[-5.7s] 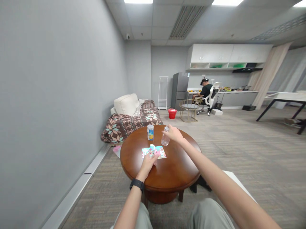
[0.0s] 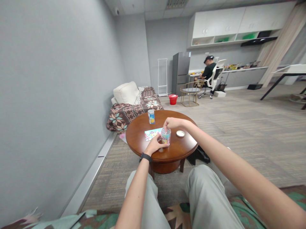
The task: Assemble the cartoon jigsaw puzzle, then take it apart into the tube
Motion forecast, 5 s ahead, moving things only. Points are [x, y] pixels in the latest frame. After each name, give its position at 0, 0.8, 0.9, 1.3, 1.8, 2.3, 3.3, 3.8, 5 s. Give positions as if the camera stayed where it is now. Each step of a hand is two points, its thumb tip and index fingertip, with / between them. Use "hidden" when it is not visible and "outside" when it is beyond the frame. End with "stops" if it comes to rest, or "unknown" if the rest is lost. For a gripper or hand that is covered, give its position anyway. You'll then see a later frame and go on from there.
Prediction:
clear plastic tube: [166, 137] [166, 138] [166, 138] [166, 137] [165, 136] [163, 136] [163, 138] [163, 138] [169, 130]
cartoon picture sheet: [166, 137] [166, 137] [166, 138] [166, 136] [165, 136] [163, 136] [163, 137] [163, 137] [169, 130]
left hand: [169, 146]/[166, 138] [170, 146]/[167, 137] [169, 146]/[167, 137] [169, 144]/[166, 135] [168, 145]/[165, 135] [155, 131]/[157, 129] [161, 129]/[163, 129] [159, 130]/[162, 130] [159, 139]/[162, 138]
right hand: [169, 129]/[165, 132] [165, 135]/[165, 133] [165, 136]/[165, 134] [163, 123]/[162, 131] [171, 130]/[166, 131] [162, 137]/[161, 133] [162, 138]/[161, 134] [161, 138]/[160, 133] [167, 132]/[169, 132]

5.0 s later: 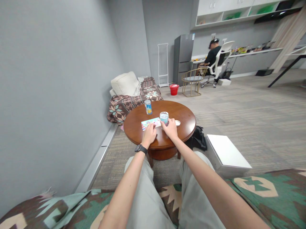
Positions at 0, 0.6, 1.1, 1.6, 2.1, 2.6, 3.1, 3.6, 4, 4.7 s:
cartoon jigsaw puzzle: [152, 123] [152, 123] [152, 123] [154, 126] [153, 130] [153, 131] [153, 131] [153, 133] [154, 133] [158, 132]
left hand: [154, 129]/[158, 128] [158, 131]/[157, 127] [158, 132]/[158, 128] [151, 127]/[149, 124] [151, 132]/[152, 129] [148, 131]/[149, 127] stops
right hand: [162, 121]/[165, 121] [167, 120]/[170, 116] [167, 121]/[172, 118] [171, 120]/[172, 120] [156, 130]/[155, 125] [159, 131]/[156, 127] [157, 130]/[156, 126] [158, 131]/[157, 128] [161, 131]/[159, 130] [151, 132]/[149, 131]

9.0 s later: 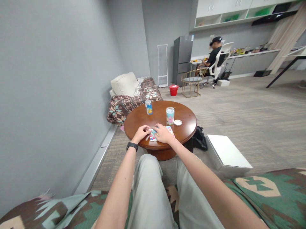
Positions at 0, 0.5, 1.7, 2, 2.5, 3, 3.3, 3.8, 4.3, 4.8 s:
right hand: [155, 134]/[152, 129] [155, 133]/[152, 128] [159, 127]/[159, 127] [159, 126]/[159, 126] [159, 126]/[159, 126] [159, 127]/[159, 127] [160, 128]/[158, 127] [160, 132]/[156, 130] [161, 129]/[157, 128] [161, 127]/[157, 126]

